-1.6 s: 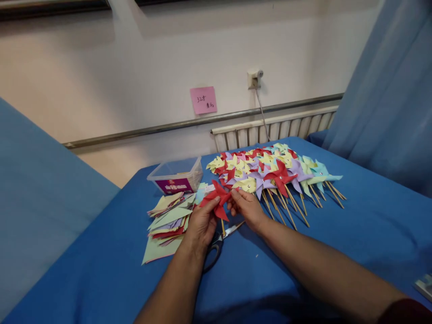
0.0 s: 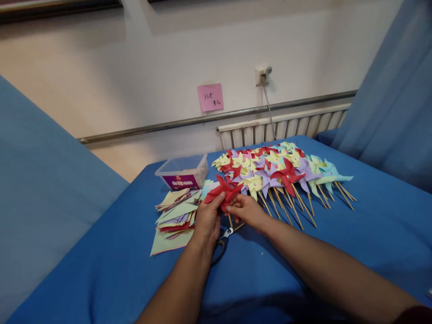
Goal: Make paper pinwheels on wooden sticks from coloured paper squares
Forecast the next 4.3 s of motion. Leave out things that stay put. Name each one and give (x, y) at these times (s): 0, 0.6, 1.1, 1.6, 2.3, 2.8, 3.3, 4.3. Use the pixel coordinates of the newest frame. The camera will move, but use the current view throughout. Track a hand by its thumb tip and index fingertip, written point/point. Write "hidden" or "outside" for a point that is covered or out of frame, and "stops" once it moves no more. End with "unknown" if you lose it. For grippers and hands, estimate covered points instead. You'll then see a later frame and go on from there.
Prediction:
red paper pinwheel on a wooden stick: (225, 193) (225, 191) (224, 192) (217, 191) (216, 190) (221, 185) (321, 169) (329, 174)
left hand: (227, 193)/(224, 193) (215, 187)/(222, 190) (224, 193)/(222, 191) (218, 191)/(215, 189) (218, 190)/(214, 188) (221, 190)/(220, 185) (223, 189)/(226, 185) (233, 195)/(232, 191)
right hand: (224, 208)/(229, 207) (228, 203)/(232, 207) (226, 206)/(230, 208) (222, 215)/(228, 212) (222, 215)/(229, 211) (225, 210)/(232, 208) (325, 188)/(325, 194) (342, 191)/(342, 194)

